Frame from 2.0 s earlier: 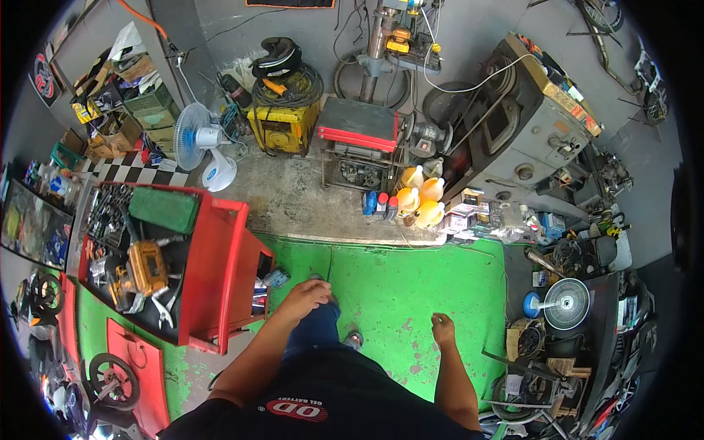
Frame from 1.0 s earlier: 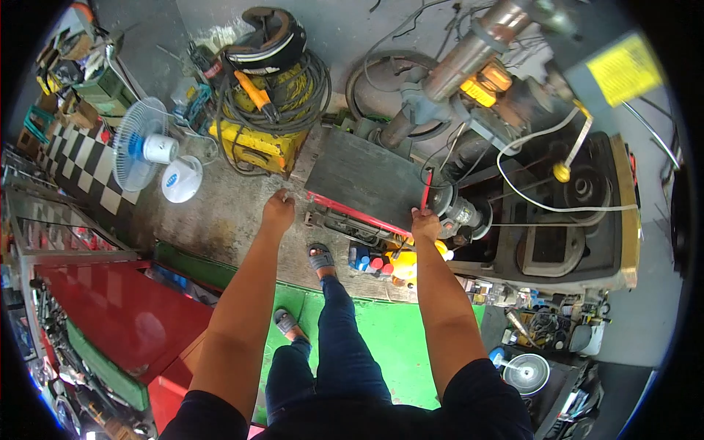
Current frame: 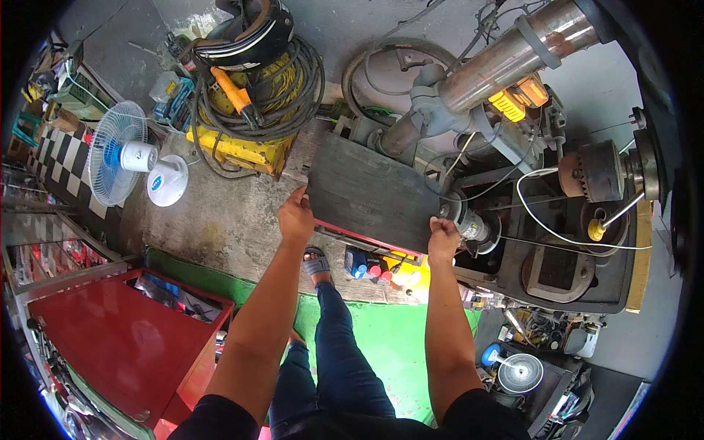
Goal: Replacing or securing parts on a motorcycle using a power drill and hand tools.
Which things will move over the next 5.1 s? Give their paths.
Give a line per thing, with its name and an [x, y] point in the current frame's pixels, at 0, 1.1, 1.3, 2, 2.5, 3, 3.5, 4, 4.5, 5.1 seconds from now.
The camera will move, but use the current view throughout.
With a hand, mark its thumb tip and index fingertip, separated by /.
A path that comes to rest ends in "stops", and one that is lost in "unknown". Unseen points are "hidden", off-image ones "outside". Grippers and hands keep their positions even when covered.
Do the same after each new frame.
red scissor jack with black rubber top: [374, 195] [377, 193] [377, 193] [377, 190] [378, 193] [357, 190] [344, 178] [343, 173] [293, 254] outside
left hand: [304, 197]/[303, 184] [306, 196]/[305, 186] [304, 197]/[302, 186] [305, 200]/[300, 191] [308, 203]/[302, 189] [323, 166]/[306, 188] [331, 166]/[311, 188] [325, 171]/[310, 198] [272, 244]/[280, 272] [290, 429]/[314, 421]
right hand: [434, 216]/[435, 221] [424, 224]/[425, 229] [423, 225]/[425, 230] [421, 227]/[426, 233] [423, 226]/[427, 232] [433, 212]/[425, 221] [434, 208]/[439, 229] [436, 206]/[432, 223] [404, 210]/[408, 225] [304, 343]/[322, 332]

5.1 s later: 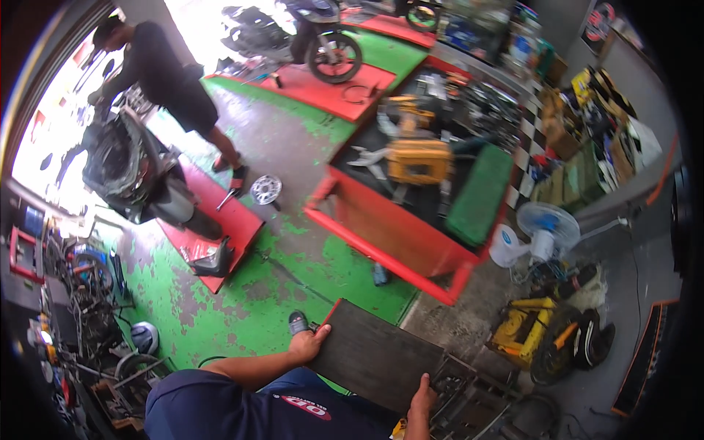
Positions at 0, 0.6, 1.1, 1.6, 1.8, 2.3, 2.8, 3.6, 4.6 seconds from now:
red scissor jack with black rubber top: [376, 357] [150, 249] [205, 91] [291, 29] [317, 13] outside outside outside outside
left hand: [330, 326]/[314, 341] [136, 292]/[154, 303] [160, 136]/[171, 151] [249, 40]/[256, 53] [280, 25]/[283, 38] [352, 6]/[352, 18] outside/[387, 3] outside [368, 4]/[373, 11]
right hand: [428, 374]/[418, 382] [234, 240]/[249, 262] [280, 91]/[278, 103] [344, 41]/[340, 53] [365, 32]/[360, 42] [426, 17]/[422, 25] [449, 13]/[446, 18] outside [395, 1]/[396, 5]

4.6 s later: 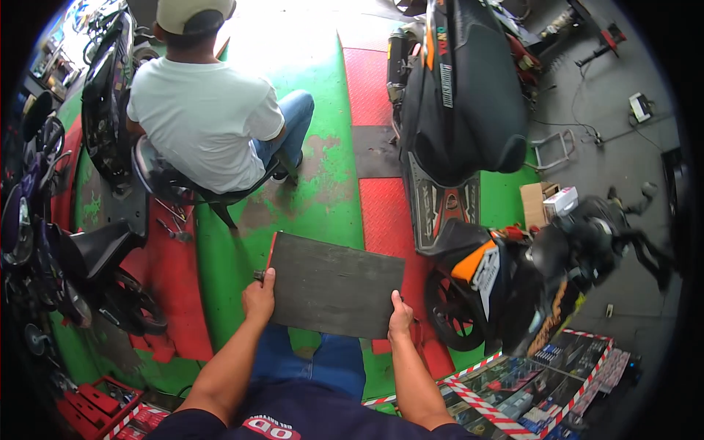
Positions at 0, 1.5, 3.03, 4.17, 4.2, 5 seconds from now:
red scissor jack with black rubber top: [334, 286] [384, 219] [405, 222] stops
left hand: [270, 270]/[265, 292] [359, 216]/[353, 232] [337, 245]/[337, 249] [269, 415]/[279, 416] [269, 420]/[279, 420] outside
right hand: [398, 293]/[386, 301] [398, 287]/[395, 292] [352, 279]/[361, 264] [310, 320]/[308, 311] [303, 325]/[301, 316] [200, 359]/[203, 352]

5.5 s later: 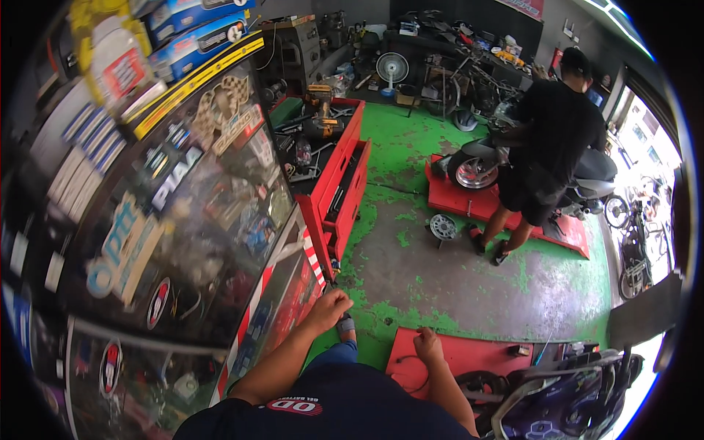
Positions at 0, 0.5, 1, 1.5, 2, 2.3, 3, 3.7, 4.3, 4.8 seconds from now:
yellow and black cordless impact wrench: [321, 113] [321, 113] [321, 113] [321, 121] [318, 115] [316, 95] [378, 253] [329, 423] outside hidden
black deep impact socket: hidden hidden hidden hidden [329, 159] [365, 188] [427, 307] outside hidden hidden
left hand: [350, 302]/[346, 306] [360, 180]/[356, 180] [280, 156]/[270, 158] [267, 150]/[255, 156] [314, 159]/[319, 166] [363, 198]/[358, 191] [436, 332]/[428, 320] outside unknown
right hand: [417, 339]/[418, 333] [414, 223]/[411, 206] [354, 114]/[339, 108] [326, 123]/[311, 123] [326, 119]/[305, 115] [334, 102]/[313, 97] [395, 246]/[394, 263] [351, 402]/[347, 418] outside outside

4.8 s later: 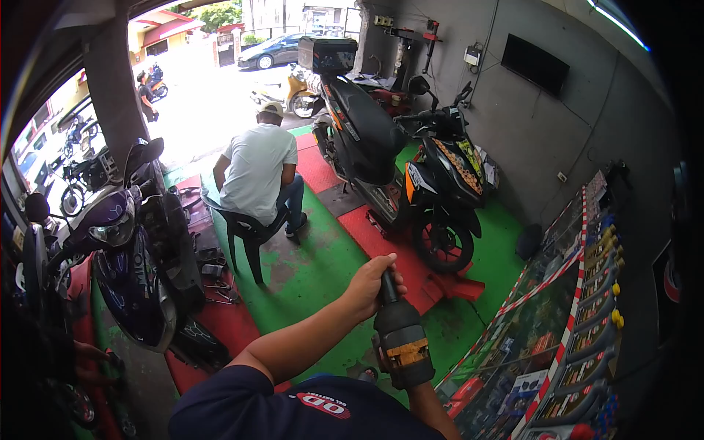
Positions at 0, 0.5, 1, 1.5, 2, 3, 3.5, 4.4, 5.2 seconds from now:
yellow and black cordless impact wrench: [401, 344] [365, 254] [343, 216] [351, 206] [351, 216] [360, 247] [360, 249] [361, 244] [362, 240]
black deep impact socket: [387, 285] [343, 214] [336, 185] [350, 180] [358, 204] [373, 231] [374, 232] [376, 227] [376, 224]
left hand: [390, 255]/[391, 267] [340, 193]/[345, 201] [337, 171]/[338, 179] [353, 170]/[353, 178] [359, 205]/[358, 213] [370, 235]/[368, 237] [371, 235]/[367, 237] [371, 234]/[371, 235] [372, 231]/[373, 233]
right hand: [383, 357]/[382, 340] [358, 265]/[363, 250] [340, 226]/[344, 215] [350, 215]/[355, 208] [341, 220]/[349, 220] [361, 250]/[366, 246] [360, 253]/[366, 248] [362, 247]/[368, 243] [363, 244]/[368, 240]

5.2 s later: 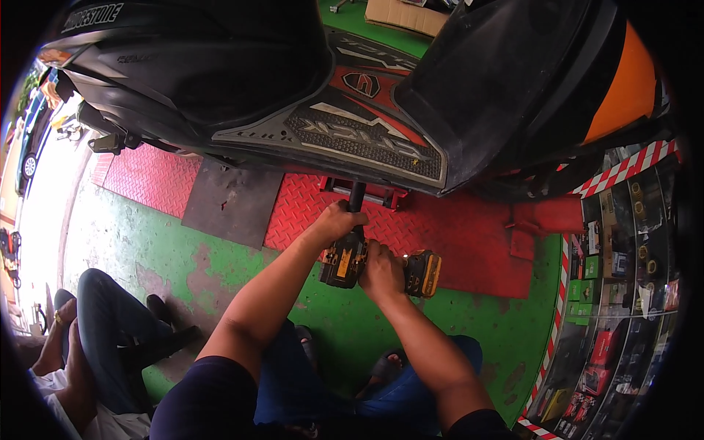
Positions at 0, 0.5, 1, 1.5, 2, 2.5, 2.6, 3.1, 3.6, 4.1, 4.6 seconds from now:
yellow and black cordless impact wrench: [361, 264] [359, 263] [353, 262] [353, 261] [354, 260] [352, 260] [352, 260] [353, 260] [356, 266] [354, 284] [360, 286]
black deep impact socket: [357, 196] [356, 195] [354, 193] [353, 192] [352, 192] [352, 192] [352, 192] [352, 191] [352, 199] [349, 226] [351, 233]
left hand: [363, 223]/[366, 221] [358, 224]/[366, 220] [361, 217]/[354, 216] [359, 217]/[352, 215] [359, 217]/[353, 214] [359, 217]/[353, 215] [360, 217]/[353, 216] [361, 217]/[352, 215] [341, 197]/[314, 168] [331, 174]/[326, 116] [333, 171]/[328, 114]
right hand: [368, 267]/[373, 252] [370, 268]/[373, 252] [364, 267]/[368, 251] [364, 269]/[369, 252] [363, 265]/[369, 251] [363, 265]/[368, 252] [363, 264]/[368, 254] [364, 268]/[369, 251] [366, 272]/[369, 258] [363, 292]/[366, 277] [366, 296]/[372, 280]

